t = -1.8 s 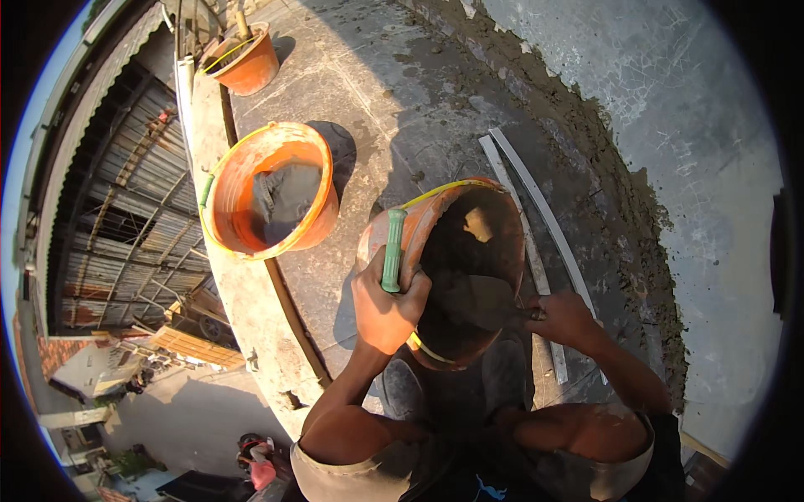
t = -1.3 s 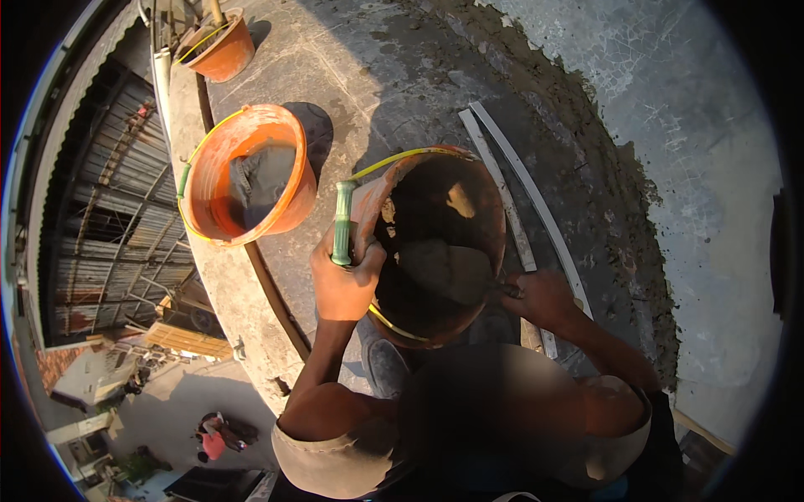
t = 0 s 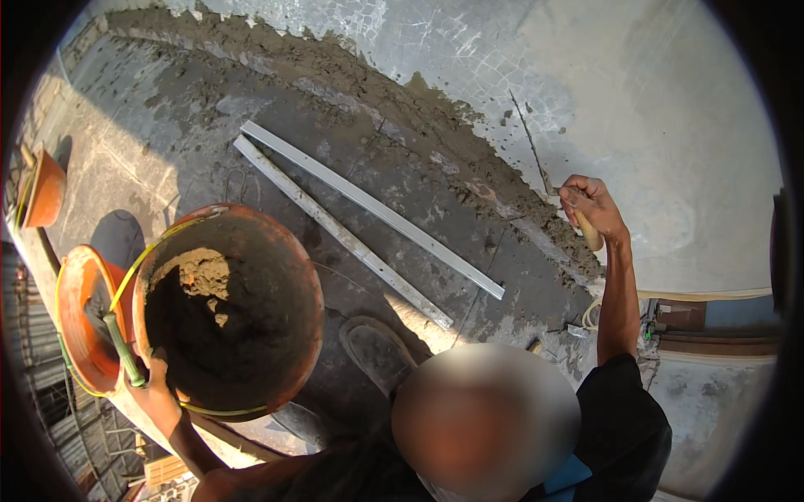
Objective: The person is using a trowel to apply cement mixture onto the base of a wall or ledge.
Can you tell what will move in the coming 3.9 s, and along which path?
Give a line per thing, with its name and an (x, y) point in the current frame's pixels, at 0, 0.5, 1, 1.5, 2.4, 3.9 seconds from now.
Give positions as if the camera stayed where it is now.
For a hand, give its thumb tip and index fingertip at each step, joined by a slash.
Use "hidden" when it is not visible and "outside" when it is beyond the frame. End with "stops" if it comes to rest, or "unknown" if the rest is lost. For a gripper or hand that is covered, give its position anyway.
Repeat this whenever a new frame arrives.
steel trowel with wooden handle: (550, 186) (483, 184) (526, 189) (511, 212) (541, 209) (303, 294)
left hand: (152, 354)/(142, 343) (155, 357)/(143, 345) (151, 355)/(139, 341) (141, 350)/(136, 344) (142, 360)/(132, 346) (193, 344)/(188, 352)
right hand: (556, 191)/(560, 205) (495, 191)/(502, 197) (539, 206)/(548, 204) (535, 236)/(539, 247) (553, 207)/(557, 216) (326, 301)/(320, 293)

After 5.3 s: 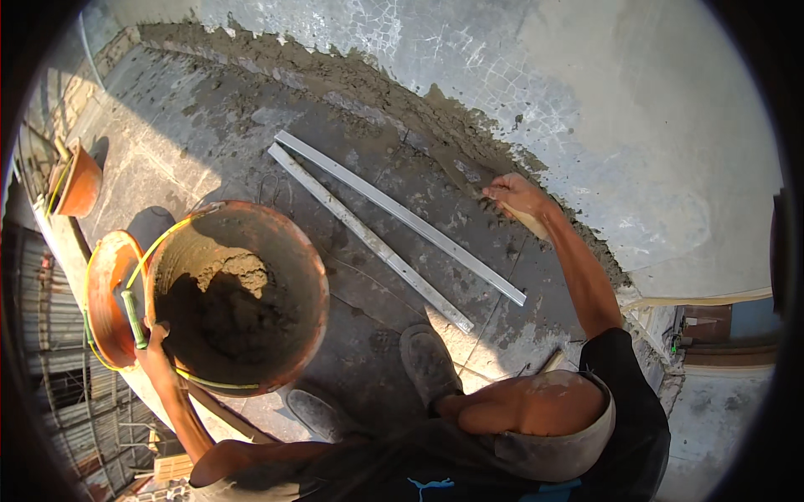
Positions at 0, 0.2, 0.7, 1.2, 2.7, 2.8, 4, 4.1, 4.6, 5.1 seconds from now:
orange mortar bucket with green grip: (239, 299) (234, 305) (235, 303) (228, 305) (224, 303) (225, 305) (263, 306) (264, 322) (291, 336) (301, 334)
steel trowel with wooden handle: (482, 191) (514, 188) (446, 175) (495, 199) (511, 206) (518, 210) (489, 255) (428, 289) (342, 337) (350, 351)
left hand: (157, 329)/(156, 322) (157, 337)/(156, 330) (158, 335)/(159, 330) (149, 336)/(146, 328) (147, 330)/(149, 328) (148, 331)/(149, 329) (188, 334)/(181, 332) (199, 328)/(194, 326) (228, 328)/(221, 332) (235, 339)/(229, 339)
right hand: (488, 205)/(495, 215) (521, 188)/(524, 199) (456, 185)/(462, 185) (507, 210)/(513, 211) (522, 216)/(526, 219) (528, 218)/(531, 222) (520, 280)/(527, 276) (476, 320)/(476, 301) (375, 341)/(361, 330) (367, 372)/(371, 355)

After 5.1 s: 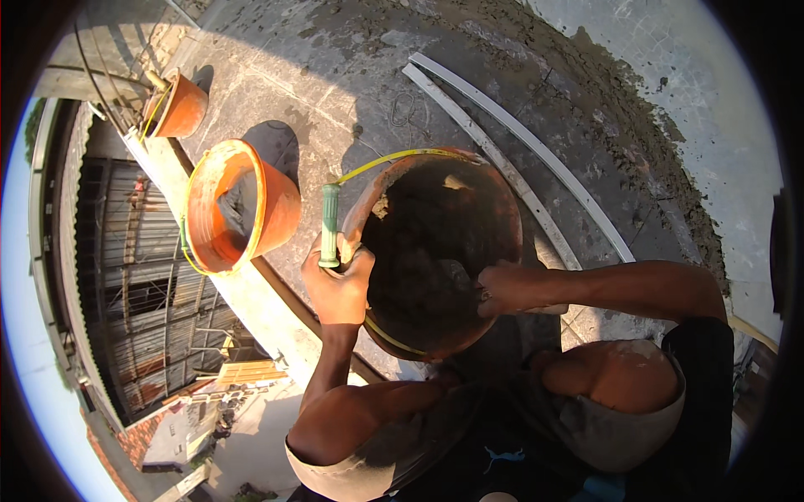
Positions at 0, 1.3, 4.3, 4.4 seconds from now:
steel trowel with wooden handle: (470, 284) (511, 217) (668, 219) (673, 215)
left hand: (360, 250)/(352, 249) (377, 243)/(365, 243) unknown
right hand: (482, 310)/(489, 293) (526, 243)/(534, 229) (678, 234)/(681, 240) (684, 226)/(687, 235)

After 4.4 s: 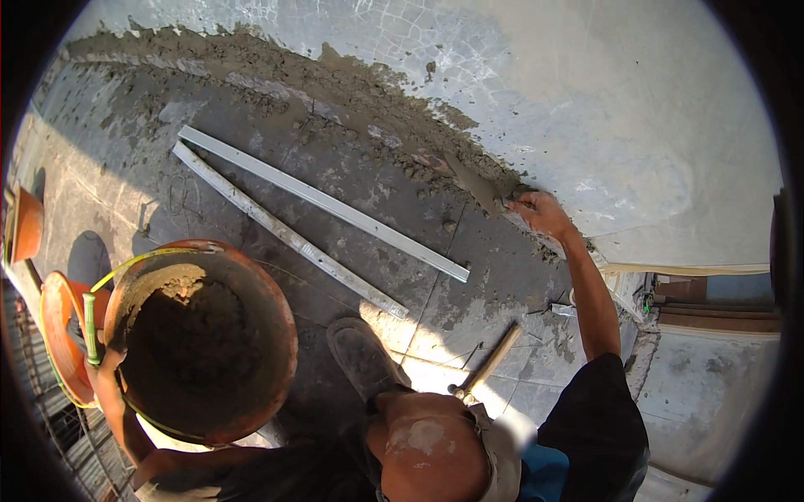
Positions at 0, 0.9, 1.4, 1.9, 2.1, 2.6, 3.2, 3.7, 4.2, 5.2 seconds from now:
steel trowel with wooden handle: (498, 200) (517, 238) (494, 227) (512, 208) (538, 210) (535, 230) (526, 225) (537, 207) (489, 345) (476, 262)
right hand: (513, 207)/(521, 213) (534, 260)/(540, 268) (508, 233)/(516, 235) (530, 217)/(538, 220) (551, 226)/(559, 226) (554, 263)/(557, 270) (539, 235)/(550, 236) (553, 213)/(564, 219) (517, 329)/(526, 324) (470, 306)/(482, 295)

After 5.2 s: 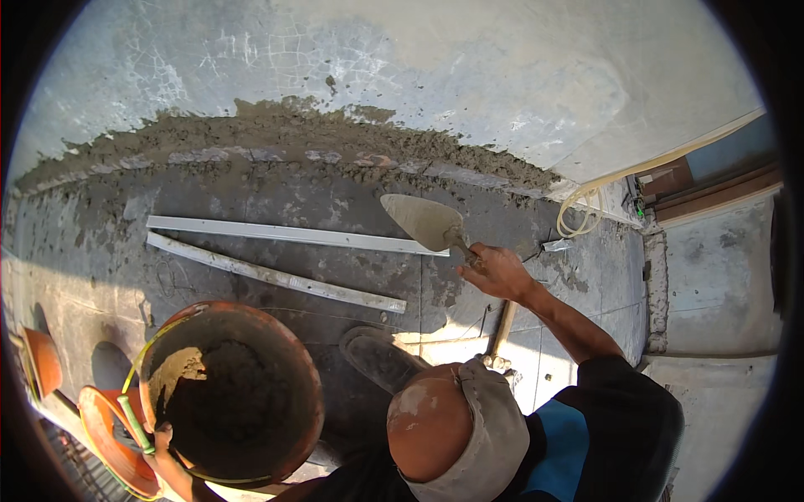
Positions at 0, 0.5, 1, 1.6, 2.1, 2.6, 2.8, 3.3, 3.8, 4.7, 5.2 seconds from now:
orange mortar bucket with green grip: (232, 394) (239, 388) (226, 398) (219, 417) (226, 426) (212, 426) (213, 426) (204, 406) (198, 375) (204, 380) (194, 377)
steel trowel with wooden handle: (450, 235) (273, 306) (252, 362) (185, 424) (199, 407) (211, 392) (216, 387) (191, 336) (192, 331) (272, 355) (206, 342)
left hand: (196, 389)/(185, 381) (188, 405)/(190, 423) (181, 419)/(182, 434) (187, 442)/(188, 444) (197, 429)/(197, 431) (187, 438)/(192, 439) (198, 454)/(210, 455) (174, 431)/(197, 435) (128, 374)/(148, 394) (148, 367)/(169, 391) (139, 382)/(163, 407)
right hand: (460, 277)/(468, 263) (304, 329)/(302, 322) (286, 372)/(277, 357) (128, 429)/(137, 420) (135, 404)/(142, 402) (211, 446)/(220, 434) (219, 386)/(217, 379) (211, 335)/(203, 322) (224, 331)/(210, 324) (293, 360)/(296, 334) (237, 346)/(232, 328)

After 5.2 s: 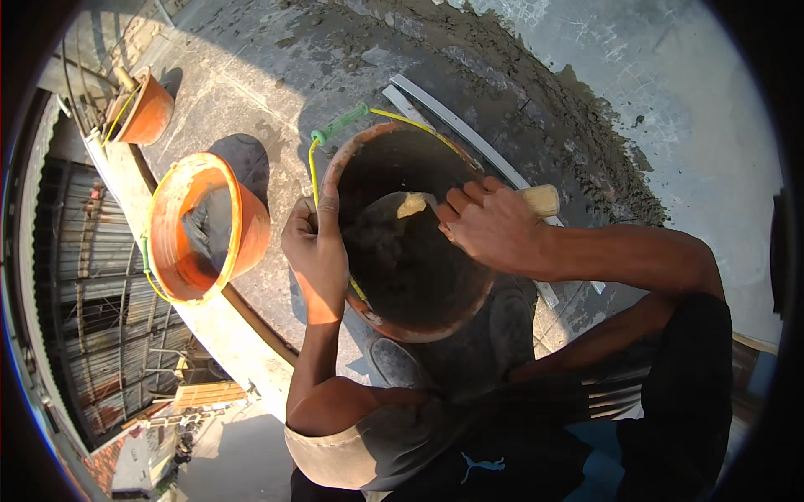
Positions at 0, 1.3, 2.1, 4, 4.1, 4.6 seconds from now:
orange mortar bucket with green grip: (410, 231) (323, 235) (303, 199) (314, 212) stops
steel trowel with wooden handle: (437, 211) (397, 164) (346, 180) (382, 231) (392, 224) (400, 206)
left hand: (328, 190)/(328, 233) (269, 204)/(267, 238) (241, 213)/(248, 241) (273, 238)/(286, 265) (272, 241)/(284, 266) (259, 253)/(272, 278)
right hand: (457, 236)/(461, 218) (432, 184)/(433, 168) (376, 206)/(376, 190) (409, 231)/(412, 215) (418, 231)/(417, 213) (428, 218)/(434, 202)

